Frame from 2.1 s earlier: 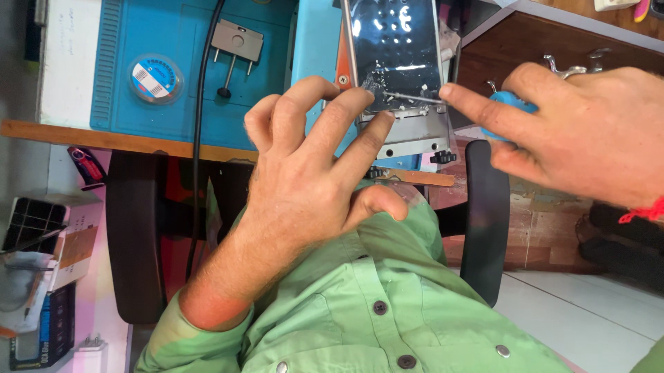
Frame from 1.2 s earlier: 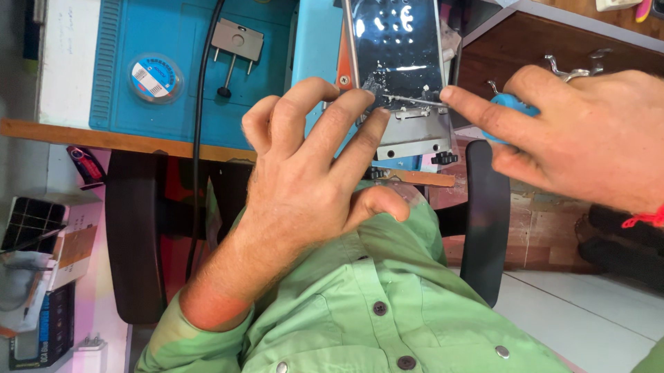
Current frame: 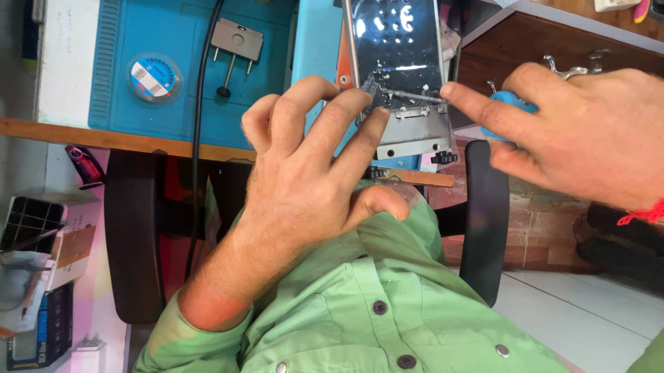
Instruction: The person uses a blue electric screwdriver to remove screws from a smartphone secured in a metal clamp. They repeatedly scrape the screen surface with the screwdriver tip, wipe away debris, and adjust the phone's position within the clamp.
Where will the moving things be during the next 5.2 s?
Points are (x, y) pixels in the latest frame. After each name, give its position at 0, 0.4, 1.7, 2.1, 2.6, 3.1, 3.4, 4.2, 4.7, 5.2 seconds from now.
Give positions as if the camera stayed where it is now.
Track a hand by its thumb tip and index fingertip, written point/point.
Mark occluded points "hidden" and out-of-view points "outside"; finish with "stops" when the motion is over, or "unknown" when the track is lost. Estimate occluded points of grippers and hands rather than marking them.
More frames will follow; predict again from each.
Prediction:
blue electric screwdriver: (504, 114) (505, 112) (506, 115) (506, 119) (506, 108) (501, 110) (500, 113) (501, 117) (497, 124) (497, 125)
left hand: (416, 205)/(370, 113) (413, 206)/(370, 115) (411, 206)/(369, 115) (410, 207)/(369, 116) (411, 207)/(369, 116) (405, 208)/(368, 118) (407, 205)/(365, 115) stops
right hand: (504, 151)/(453, 91) (503, 148)/(453, 89) (505, 151)/(454, 93) (504, 157)/(452, 101) (503, 144)/(454, 84) (497, 147)/(451, 87) (496, 148)/(449, 90) (500, 150)/(449, 97) (497, 159)/(444, 104) (499, 159)/(446, 105)

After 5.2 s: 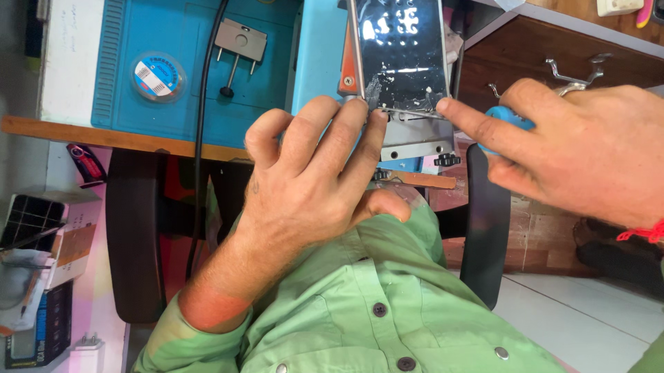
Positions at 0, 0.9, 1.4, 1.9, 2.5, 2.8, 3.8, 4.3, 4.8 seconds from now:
blue electric screwdriver: (502, 127) (523, 130) (596, 134) (603, 147) (583, 151) (572, 152) (575, 150) (569, 150) (565, 149)
left hand: (409, 203)/(370, 118) (365, 252)/(308, 234) (295, 275)/(252, 259) (284, 129)/(266, 109) (390, 234)/(398, 119) (402, 196)/(402, 63) (412, 190)/(411, 58) (434, 159)/(434, 39) (425, 195)/(428, 61)
right hand: (503, 161)/(451, 107) (514, 155)/(471, 98) (566, 144)/(567, 76) (575, 160)/(605, 96) (553, 161)/(581, 109) (544, 160)/(573, 107) (543, 157)/(573, 96) (536, 154)/(568, 96) (528, 151)/(559, 92)

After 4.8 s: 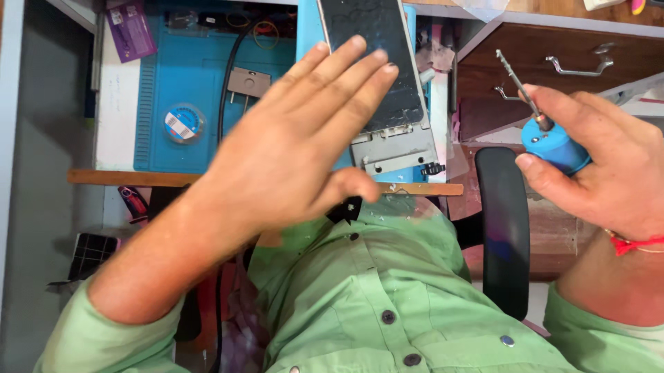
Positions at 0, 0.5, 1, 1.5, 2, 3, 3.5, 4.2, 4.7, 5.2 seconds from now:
blue electric screwdriver: (554, 144) (502, 216) (483, 242) (499, 143) (480, 117) (476, 123) stops
left hand: (387, 207)/(382, 83) (401, 256)/(399, 206) (326, 271)/(333, 253) (338, 271)/(354, 250) (367, 198)/(353, 134) (370, 199)/(349, 134) (372, 201)/(352, 133) stops
right hand: (519, 150)/(536, 89) (495, 232)/(464, 178) (492, 266)/(437, 224) (488, 161)/(449, 107) (476, 147)/(429, 99) (478, 155)/(424, 111) (473, 149)/(421, 102) (472, 153)/(415, 112) stops

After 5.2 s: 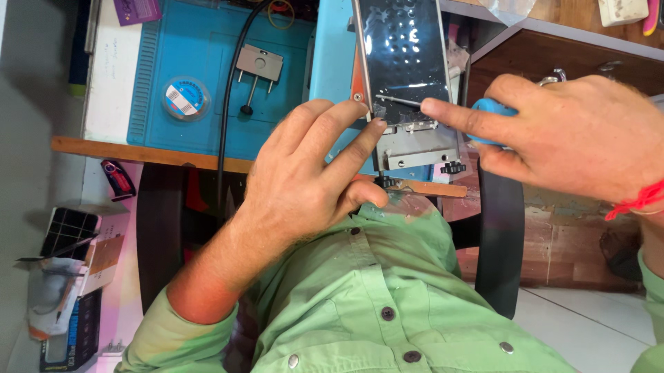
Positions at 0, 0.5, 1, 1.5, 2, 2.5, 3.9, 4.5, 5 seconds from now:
blue electric screwdriver: (492, 121) (489, 128) (491, 128) (491, 129) (494, 129) (493, 129) (493, 131) stops
right hand: (487, 157)/(436, 112) (486, 159)/(435, 117) (486, 158)/(437, 119) (486, 161)/(430, 121) (487, 159)/(432, 120) (493, 158)/(437, 119) (487, 162)/(431, 126) stops

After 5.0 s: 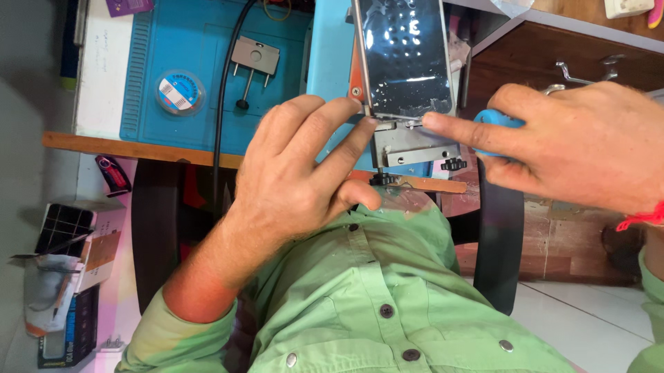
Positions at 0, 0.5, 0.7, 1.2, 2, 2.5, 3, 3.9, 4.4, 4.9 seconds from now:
blue electric screwdriver: (497, 133) (497, 131) (497, 129) (495, 124) (497, 123) (498, 123) (569, 133) (566, 136) (507, 221) (470, 261)
left hand: (391, 198)/(366, 121) (395, 201)/(370, 123) (393, 201)/(369, 123) (385, 168)/(348, 120) (382, 168)/(347, 118) (386, 166)/(357, 86) (376, 209)/(388, 87) (374, 184)/(370, 72) (409, 239)/(421, 197) (371, 267)/(389, 259)
right hand: (491, 158)/(432, 126) (489, 157)/(430, 124) (490, 156)/(431, 122) (488, 152)/(439, 113) (491, 153)/(439, 114) (491, 149)/(445, 102) (539, 141)/(549, 60) (536, 143)/(556, 67) (498, 245)/(471, 193) (482, 291)/(427, 245)

